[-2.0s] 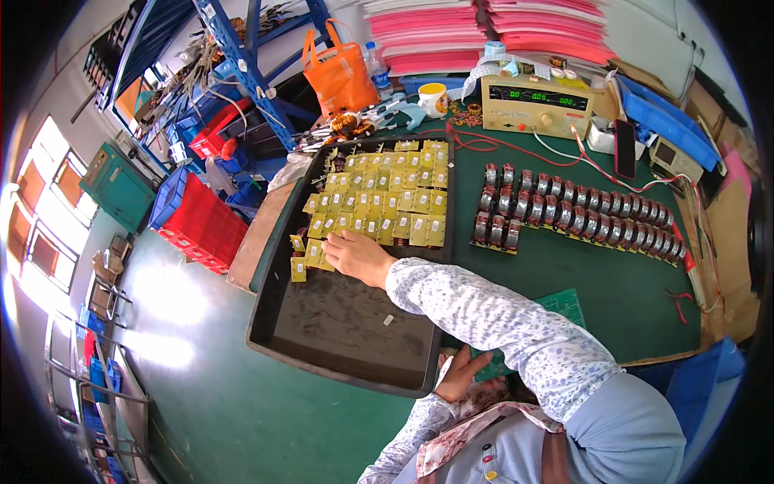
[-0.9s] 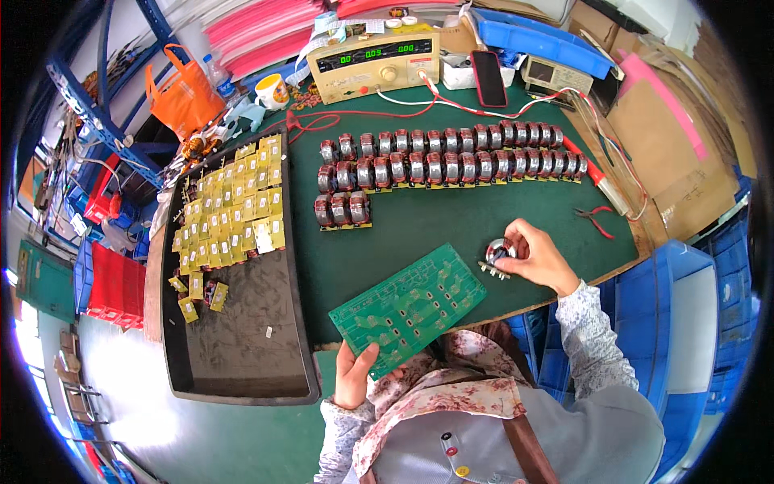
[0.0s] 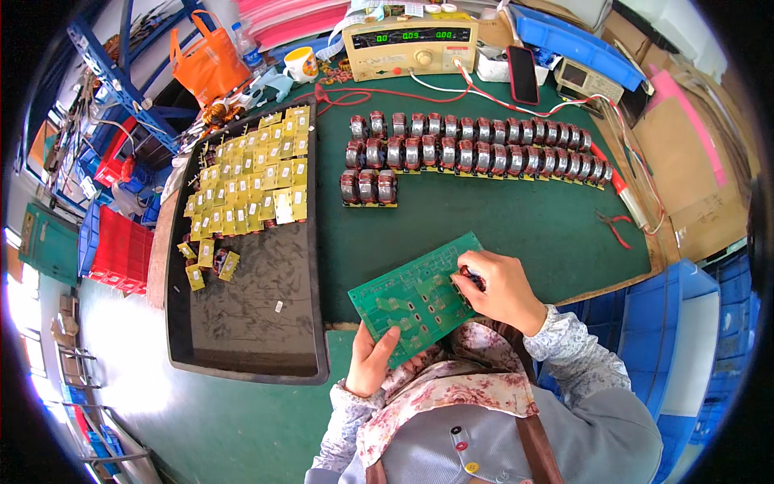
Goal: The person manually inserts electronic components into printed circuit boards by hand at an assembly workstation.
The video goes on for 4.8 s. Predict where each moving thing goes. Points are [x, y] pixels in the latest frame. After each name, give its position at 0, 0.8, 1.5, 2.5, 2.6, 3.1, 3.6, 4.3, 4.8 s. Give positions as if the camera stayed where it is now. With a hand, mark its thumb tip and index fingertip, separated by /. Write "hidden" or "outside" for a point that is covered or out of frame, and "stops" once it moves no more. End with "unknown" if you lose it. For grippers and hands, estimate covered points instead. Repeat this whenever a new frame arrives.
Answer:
green printed circuit board: [418, 299] [416, 302] [423, 289] [423, 289] [423, 289] [423, 289] [423, 289] [439, 296] [432, 296]
toroidal inductor with yellow base: [472, 280] [476, 280] [411, 182] stops
toroidal inductor with yellow base: [227, 265] [227, 265] [227, 265] [232, 270] [237, 276] [271, 286] [276, 294] [497, 263] [480, 275]
toroidal inductor with yellow base: [206, 253] [206, 253] [206, 253] [206, 253] [219, 252] [248, 309] stops
toroidal inductor with yellow base: [195, 277] [195, 277] [195, 277] [199, 262] [194, 253] [210, 271] stops
toroidal inductor with yellow base: [186, 250] [186, 250] [186, 250] [193, 238] [198, 234] [197, 247] stops
left hand: [393, 329]/[399, 314] [394, 327]/[404, 314] [372, 377]/[362, 349] [207, 254]/[197, 242] [214, 263]/[206, 252] [243, 297]/[234, 264] [384, 385]/[393, 371] [393, 334]/[396, 308] [394, 330]/[399, 304]
right hand: [460, 279]/[466, 270] [467, 311]/[461, 264] [398, 202]/[408, 167] [249, 283]/[227, 264] [260, 288]/[246, 273] [285, 302]/[266, 263] [288, 292]/[276, 276] [489, 251]/[486, 248] [474, 289]/[473, 256]

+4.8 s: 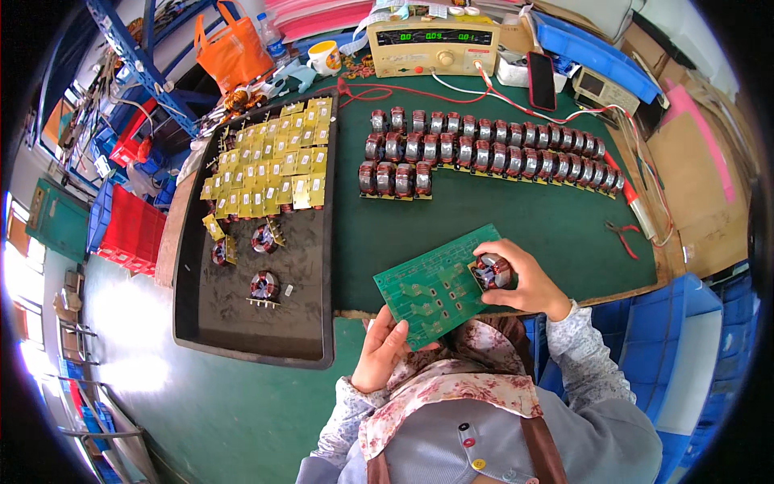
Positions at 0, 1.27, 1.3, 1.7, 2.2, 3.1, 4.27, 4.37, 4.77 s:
green printed circuit board: [443, 286] [443, 274] [443, 275] [434, 286] [442, 278] [428, 274] [456, 261] [468, 260] [444, 281]
toroidal inductor with yellow base: [490, 272] [445, 180] stops
toroidal inductor with yellow base: [264, 288] [265, 288] [266, 289] [314, 276] [504, 261] [496, 260] [467, 181] stops
toroidal inductor with yellow base: [266, 237] [266, 237] [266, 237] [266, 237] [266, 237] [266, 237] [257, 242] [258, 240] [442, 236]
left hand: [402, 320]/[409, 295] [415, 315]/[423, 299] [416, 315]/[423, 299] [409, 309]/[411, 289] [393, 305]/[396, 280] [394, 297]/[393, 272] [380, 315]/[379, 292] [375, 298]/[371, 278] [376, 299]/[377, 273]
right hand: [483, 286]/[485, 254] [268, 297]/[266, 276] [272, 300]/[269, 280] [322, 295]/[324, 274] [505, 245]/[498, 245] [481, 284]/[488, 231] [242, 240]/[235, 228] [253, 248]/[244, 230] [440, 252]/[419, 213]

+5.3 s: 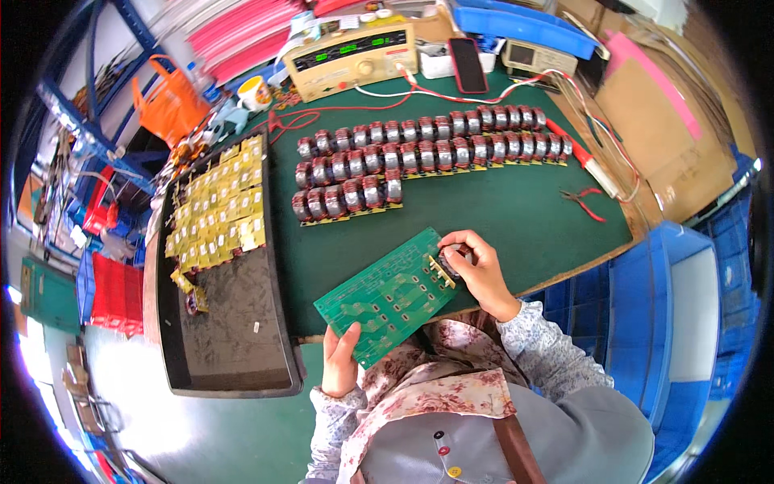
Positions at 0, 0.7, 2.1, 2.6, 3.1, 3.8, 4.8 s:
green printed circuit board: [387, 296] [388, 301] [397, 291] [404, 288] [425, 268] [392, 298] [391, 299]
toroidal inductor with yellow base: [449, 265] [433, 278] [422, 182] [409, 186] stops
toroidal inductor with yellow base: [196, 301] [196, 301] [196, 301] [193, 304] [213, 295] [450, 263] [432, 279]
left hand: [354, 326]/[356, 306] [360, 324]/[363, 304] [360, 315]/[368, 298] [369, 315]/[375, 301] [369, 322]/[372, 304] [344, 303]/[358, 280] [347, 306]/[359, 294]
right hand: [445, 252]/[443, 245] [424, 267]/[428, 261] [417, 203]/[423, 162] [207, 323]/[193, 308] [221, 313]/[203, 307] [446, 247]/[438, 241] [424, 288]/[421, 271]

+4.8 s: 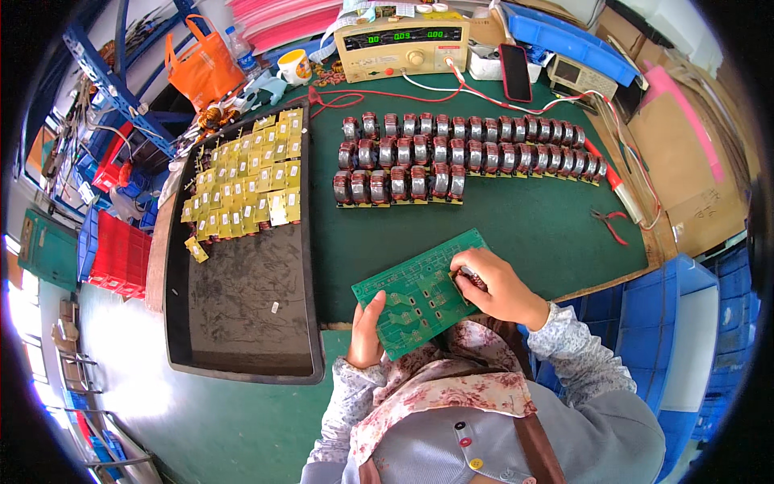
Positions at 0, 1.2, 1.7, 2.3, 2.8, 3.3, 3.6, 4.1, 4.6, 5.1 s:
green printed circuit board: [422, 293] [428, 280] [422, 299] [424, 304] [420, 278] [429, 277] [427, 279] [427, 280] [427, 282] [441, 285]
toroidal inductor with yellow base: [470, 277] [478, 183] stops
toroidal inductor with yellow base: [202, 226] [202, 226] [201, 227] [267, 296] [527, 249] [515, 262] [483, 260] [468, 264] [469, 267] [487, 262]
left hand: [377, 295]/[389, 283] [376, 287]/[386, 271] [391, 287]/[398, 273] [379, 293]/[385, 276] [368, 287]/[375, 269] [373, 280]/[381, 268] [378, 281]/[387, 268] [382, 284]/[391, 269] [383, 286]/[392, 269] [404, 300]/[410, 264]
right hand: [460, 285]/[458, 268] [465, 203]/[481, 160] [227, 264]/[195, 250] [272, 317]/[271, 283] [526, 249]/[542, 240] [504, 257]/[505, 252] [477, 247]/[472, 248] [456, 261]/[468, 257] [458, 261]/[467, 260] [475, 255]/[479, 250]

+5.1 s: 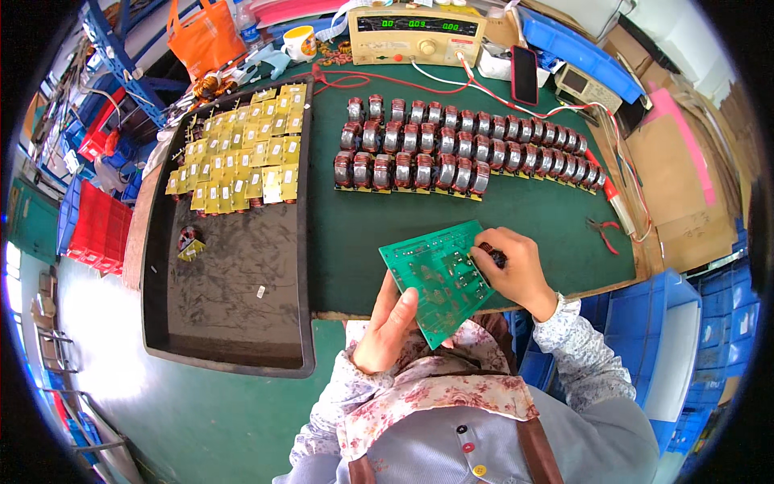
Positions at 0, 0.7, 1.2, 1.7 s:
green printed circuit board: [440, 280] [434, 272] [468, 251] [468, 251]
toroidal inductor with yellow base: [489, 259] [497, 263] [502, 245] [501, 298]
left hand: [408, 292]/[412, 255] [387, 293]/[379, 256] [378, 299]/[362, 256] [487, 316]/[486, 250]
right hand: [476, 251]/[481, 246] [482, 253]/[488, 247] [483, 243]/[490, 241] [502, 267]/[469, 266]

